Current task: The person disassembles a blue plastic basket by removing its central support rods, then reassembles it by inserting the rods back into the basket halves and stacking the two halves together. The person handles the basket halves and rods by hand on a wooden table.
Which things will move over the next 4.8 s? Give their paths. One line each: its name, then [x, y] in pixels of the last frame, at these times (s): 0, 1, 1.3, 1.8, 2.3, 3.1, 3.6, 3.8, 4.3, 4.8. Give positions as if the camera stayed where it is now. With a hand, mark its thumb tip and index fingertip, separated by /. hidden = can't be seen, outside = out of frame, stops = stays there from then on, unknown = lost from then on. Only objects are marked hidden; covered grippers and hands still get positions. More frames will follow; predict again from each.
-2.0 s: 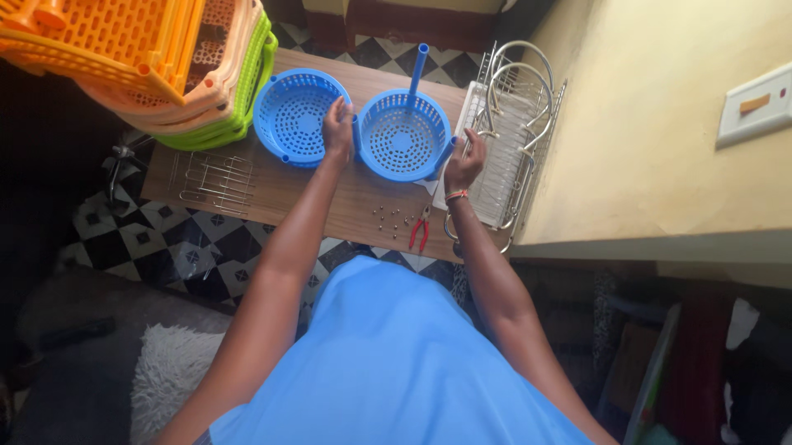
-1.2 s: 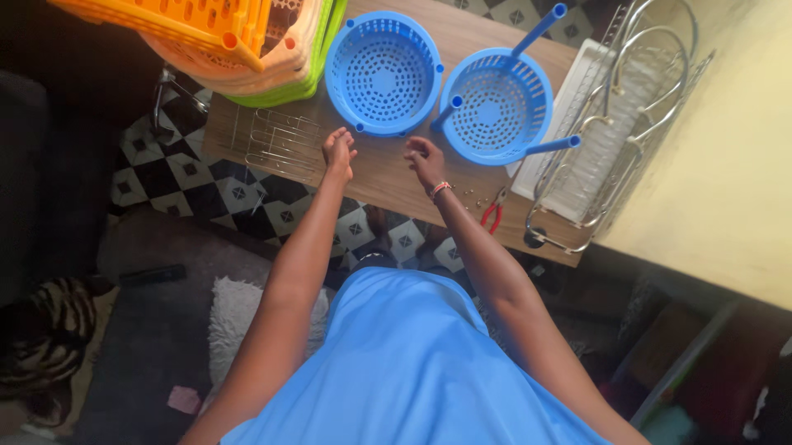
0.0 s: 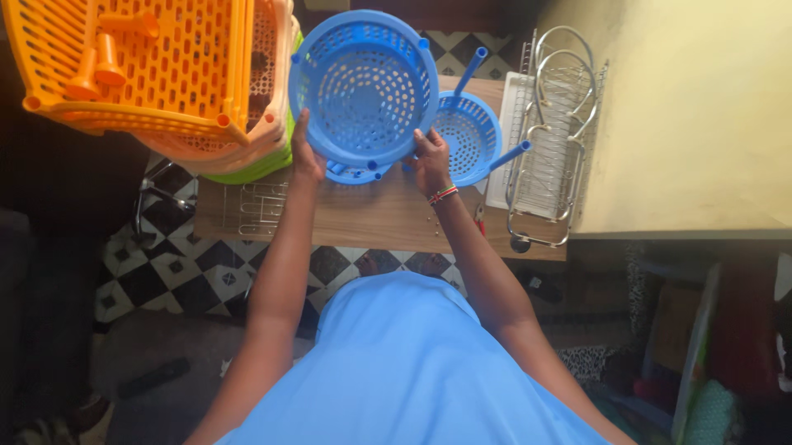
blue perforated round basket: [364, 89] [478, 88] [474, 92] [471, 96] [469, 94] [470, 96] [470, 96] [469, 94] [468, 93] [463, 93]
left hand: [305, 113]/[315, 107] [423, 120]/[415, 108] [432, 120]/[424, 111] [437, 133]/[429, 122] stops
right hand: [416, 132]/[412, 124] [543, 122]/[554, 104] [542, 113]/[546, 97] [544, 109]/[542, 98] [544, 107]/[541, 94] [547, 110]/[522, 121] [550, 111]/[540, 99] [548, 111]/[540, 98] [544, 136]/[535, 125] [523, 138]/[528, 128]

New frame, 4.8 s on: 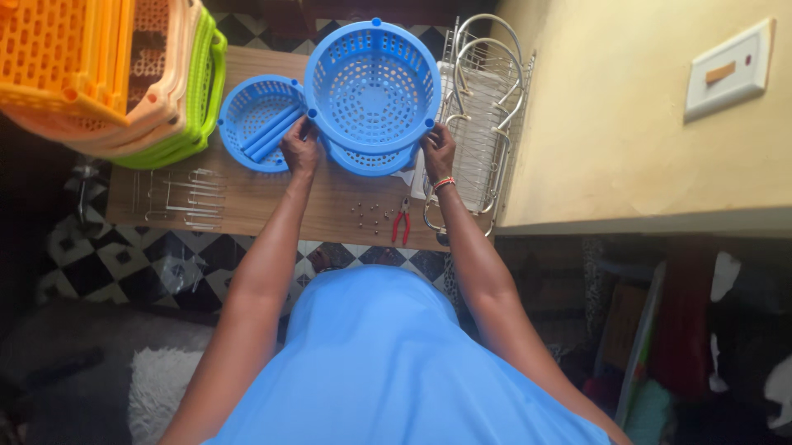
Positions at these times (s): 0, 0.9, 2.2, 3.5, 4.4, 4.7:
blue basket with upright rods: [370, 161] [370, 161] hidden hidden [345, 151] [355, 153]
left hand: [319, 121]/[311, 112] [305, 109]/[314, 113] [376, 19]/[376, 28] [375, 27]/[375, 42] [307, 42]/[313, 49] [299, 56]/[306, 61]
right hand: [420, 132]/[427, 122] [430, 118]/[419, 121] [399, 37]/[404, 33] [392, 38]/[396, 37] [424, 92]/[442, 70] [396, 109]/[432, 90]

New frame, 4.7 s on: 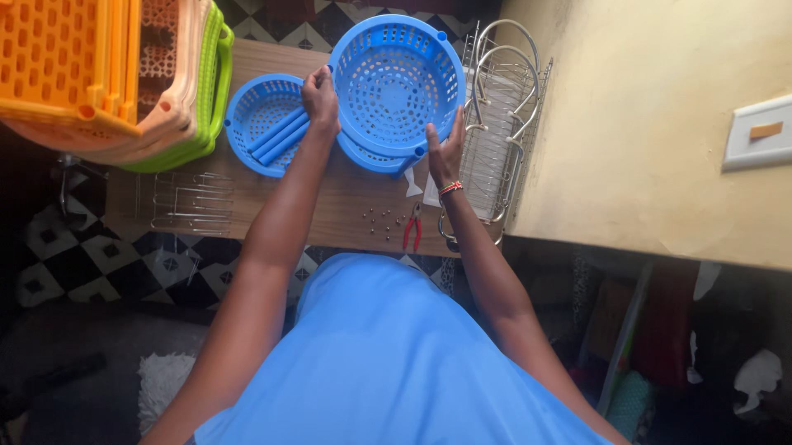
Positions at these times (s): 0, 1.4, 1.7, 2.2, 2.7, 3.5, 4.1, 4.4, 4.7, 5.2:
blue perforated round basket: [396, 87] [384, 92] [386, 94] [389, 98] [381, 98] [392, 96] [393, 80] [393, 76] [391, 77] [396, 86]
blue basket with upright rods: [375, 159] [358, 149] [360, 152] [362, 156] [361, 167] [374, 171] [378, 152] stops
left hand: [325, 64]/[331, 68] [323, 103]/[323, 88] [322, 103]/[322, 89] [324, 106]/[326, 90] [339, 91]/[328, 77] [342, 83]/[334, 70] [337, 64]/[319, 55] [371, 123]/[363, 110] [377, 128]/[359, 110] [363, 127]/[358, 111]
right hand: [428, 125]/[463, 105] [349, 64]/[343, 89] [317, 38]/[322, 73] [404, 59]/[385, 83] [439, 54]/[467, 34] [431, 61]/[465, 42] [461, 70]/[452, 74] [460, 83]/[452, 76] [452, 98]/[454, 89] [444, 115]/[466, 99]

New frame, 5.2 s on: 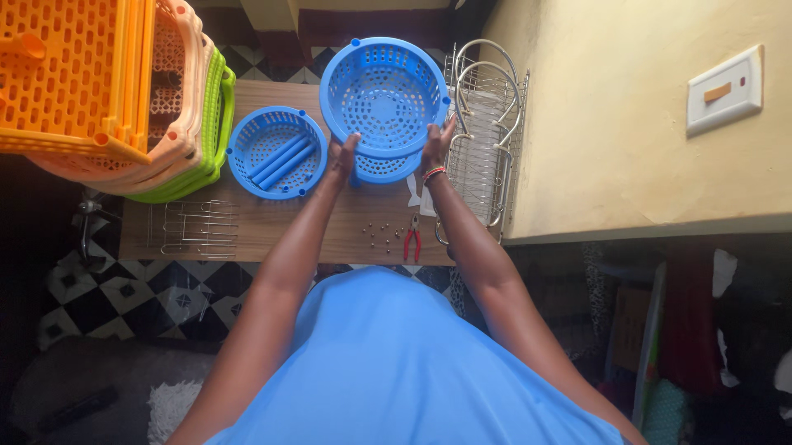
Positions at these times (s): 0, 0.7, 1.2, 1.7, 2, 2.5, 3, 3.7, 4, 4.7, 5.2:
blue perforated round basket: [385, 98] [375, 87] [376, 90] [376, 90] [356, 90] stops
blue basket with upright rods: [381, 167] [374, 157] [375, 162] [380, 155] [368, 156] stops
blue plastic rod: [286, 168] [286, 168] [286, 168] [286, 168] [286, 168] [286, 168] [278, 164] [262, 167] [250, 143] [321, 103] [321, 101]
blue plastic rod: [281, 161] [281, 161] [281, 161] [281, 161] [281, 161] [281, 161] [271, 158] [261, 159] [237, 141] [276, 138] [287, 135]
blue plastic rod: [275, 156] [275, 156] [275, 156] [275, 156] [275, 156] [275, 156] [267, 155] [264, 148] [229, 121] [263, 106] [271, 104]
left hand: [357, 136]/[352, 124] [334, 111]/[332, 113] [328, 113]/[324, 118] [332, 103]/[327, 101] [264, 134]/[263, 122] [221, 171]/[218, 164] [246, 164]/[243, 153] [251, 162]/[247, 154] [232, 147]/[228, 131] [290, 122]/[280, 124] [301, 123]/[290, 123]
right hand: [432, 121]/[452, 107] [425, 102]/[425, 106] [430, 97]/[431, 105] [430, 89]/[428, 94] [411, 119]/[406, 110] [276, 179]/[270, 169] [255, 171]/[271, 166] [250, 162]/[257, 155] [240, 153]/[245, 139] [305, 116]/[313, 96] [309, 103]/[312, 95]

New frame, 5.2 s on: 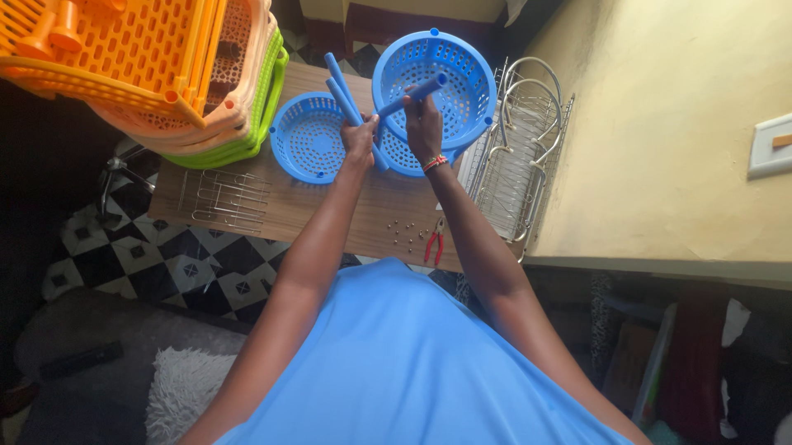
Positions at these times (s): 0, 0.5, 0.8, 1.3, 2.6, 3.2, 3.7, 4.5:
blue perforated round basket: [434, 90] [435, 91] [435, 92] [439, 86] [479, 93] [466, 92] stops
blue plastic rod: [412, 96] [386, 87] [385, 97] [394, 84] [428, 85] stops
blue plastic rod: [358, 125] [367, 126] [374, 128] [370, 121] [555, 92] [563, 101] [549, 93] [562, 88]
blue plastic rod: [346, 94] [360, 96] [361, 105] [356, 92] [458, 75] [464, 92] [457, 82] [453, 88]
left hand: [376, 115]/[365, 113] [390, 126]/[374, 111] [396, 126]/[376, 111] [396, 113]/[372, 109] [503, 101]/[502, 110] [496, 113]/[485, 126] stops
right hand: [404, 96]/[406, 90] [373, 56]/[380, 42] [388, 36]/[392, 71] [391, 24]/[395, 53] [578, 125]/[572, 121] [588, 69]/[575, 81] [540, 67]/[535, 85] [563, 51]/[546, 75]

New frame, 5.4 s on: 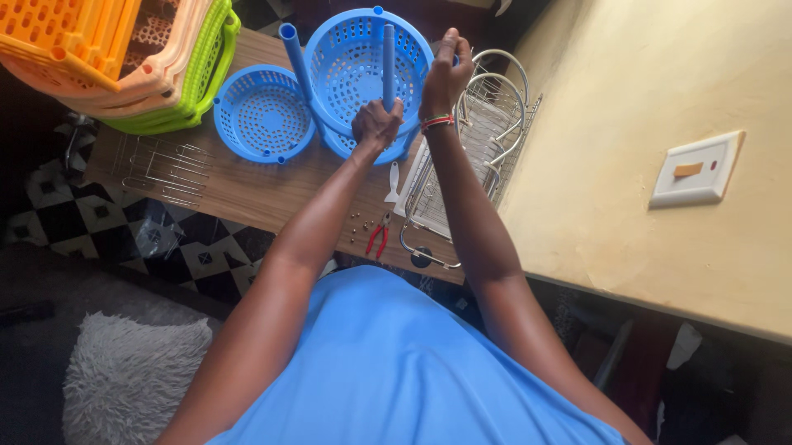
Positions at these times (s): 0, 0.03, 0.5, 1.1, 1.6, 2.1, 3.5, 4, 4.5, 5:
blue perforated round basket: [370, 75] [370, 74] [368, 69] [363, 68] [336, 65] [336, 65] [361, 86] [357, 83] [361, 83] [361, 74]
blue plastic rod: [445, 70] [445, 70] [442, 76] [441, 73] [421, 57] stops
blue plastic rod: [389, 72] [388, 71] [394, 71] [386, 65] [340, 39] outside outside outside outside outside
left hand: [399, 98]/[397, 112] [399, 99]/[397, 112] [403, 99]/[400, 114] [393, 97]/[391, 88] [343, 57]/[339, 23] outside [365, 4]/[364, 0] [363, 12]/outside [367, 5]/[361, 4] [361, 5]/outside
right hand: [456, 31]/[440, 53] [456, 31]/[440, 54] [442, 39]/[436, 65] [434, 28]/[439, 54] [359, 57]/[333, 27] outside outside outside outside outside

